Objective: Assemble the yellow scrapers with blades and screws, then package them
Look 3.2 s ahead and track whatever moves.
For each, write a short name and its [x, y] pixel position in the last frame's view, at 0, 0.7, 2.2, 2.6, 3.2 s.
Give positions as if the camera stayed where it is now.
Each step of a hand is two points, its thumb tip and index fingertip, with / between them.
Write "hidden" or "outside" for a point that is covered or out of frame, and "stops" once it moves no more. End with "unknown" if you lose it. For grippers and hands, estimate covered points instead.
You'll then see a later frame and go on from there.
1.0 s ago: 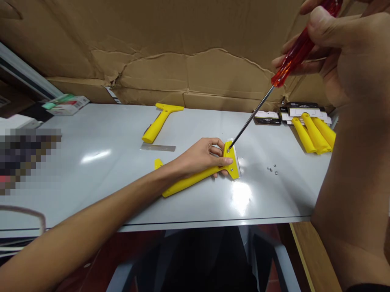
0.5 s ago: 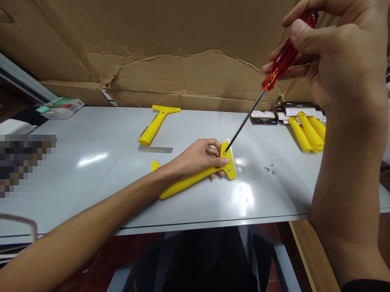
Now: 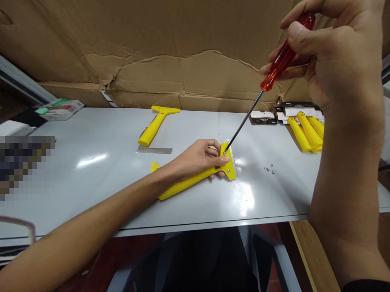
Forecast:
yellow scraper with blade: [202, 174] [202, 175] [200, 178] [201, 179] [188, 140]
red-handled screwdriver: [266, 87] [266, 86] hidden hidden [285, 75]
left hand: [236, 164]/[223, 159] [237, 163]/[222, 158] [233, 169]/[221, 160] [234, 165]/[221, 165] [214, 152]/[214, 158]

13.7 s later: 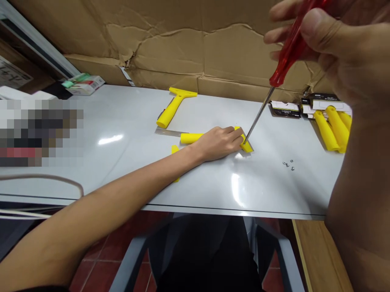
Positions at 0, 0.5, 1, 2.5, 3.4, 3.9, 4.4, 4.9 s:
yellow scraper with blade: [216, 140] [217, 140] [217, 137] [217, 122] [226, 131] stops
red-handled screwdriver: hidden hidden [285, 113] [259, 146] stops
black and white cardboard sleeve: [285, 109] [285, 109] [285, 109] [288, 107] [262, 129] stops
left hand: [240, 141]/[235, 143] [240, 141]/[235, 143] [238, 138]/[243, 141] [239, 94]/[235, 84] [247, 107]/[237, 105] [248, 109]/[238, 106] [250, 108]/[237, 106] [253, 107]/[238, 106]

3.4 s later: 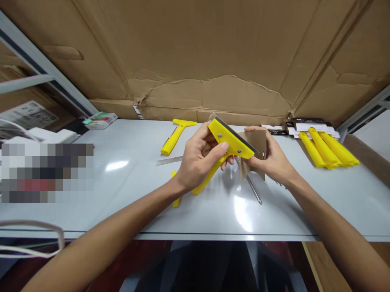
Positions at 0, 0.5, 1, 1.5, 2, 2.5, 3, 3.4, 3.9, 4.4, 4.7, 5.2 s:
yellow scraper with blade: [219, 160] [219, 160] [219, 160] [219, 160] [209, 138] [199, 125] [206, 122] [224, 122] [242, 136] [250, 151] [246, 152] [242, 145]
black and white cardboard sleeve: [253, 151] [254, 151] [254, 151] [254, 151] [240, 155] [228, 157] [233, 147] [257, 129] [258, 141] [241, 143] [240, 146] [227, 137]
left hand: [233, 142]/[227, 139] [234, 144]/[228, 140] [235, 143]/[227, 140] [237, 142]/[227, 140] [201, 108]/[201, 112] [189, 107]/[187, 108] [195, 110]/[184, 112] [208, 119]/[199, 122] [228, 141]/[221, 143] [240, 152]/[232, 150] [236, 142]/[234, 156] [229, 137]/[221, 126]
right hand: [244, 160]/[245, 132] [243, 162]/[245, 132] [243, 161]/[245, 131] [240, 160]/[245, 132] [233, 168]/[238, 139] [228, 172]/[235, 140] [235, 156]/[243, 133] [256, 139]/[261, 124] [257, 149]/[264, 135] [243, 159]/[247, 140] [237, 156]/[249, 123] [246, 154]/[231, 140]

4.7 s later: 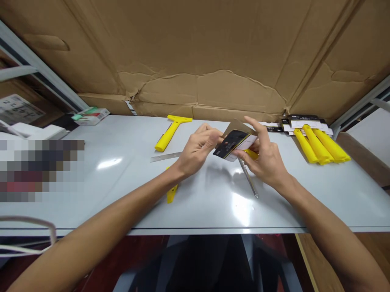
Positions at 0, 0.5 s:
black and white cardboard sleeve: [235, 142] [223, 133]
left hand: [229, 137]/[228, 151] [223, 133]/[215, 121]
right hand: [231, 152]/[243, 119] [240, 150]/[226, 136]

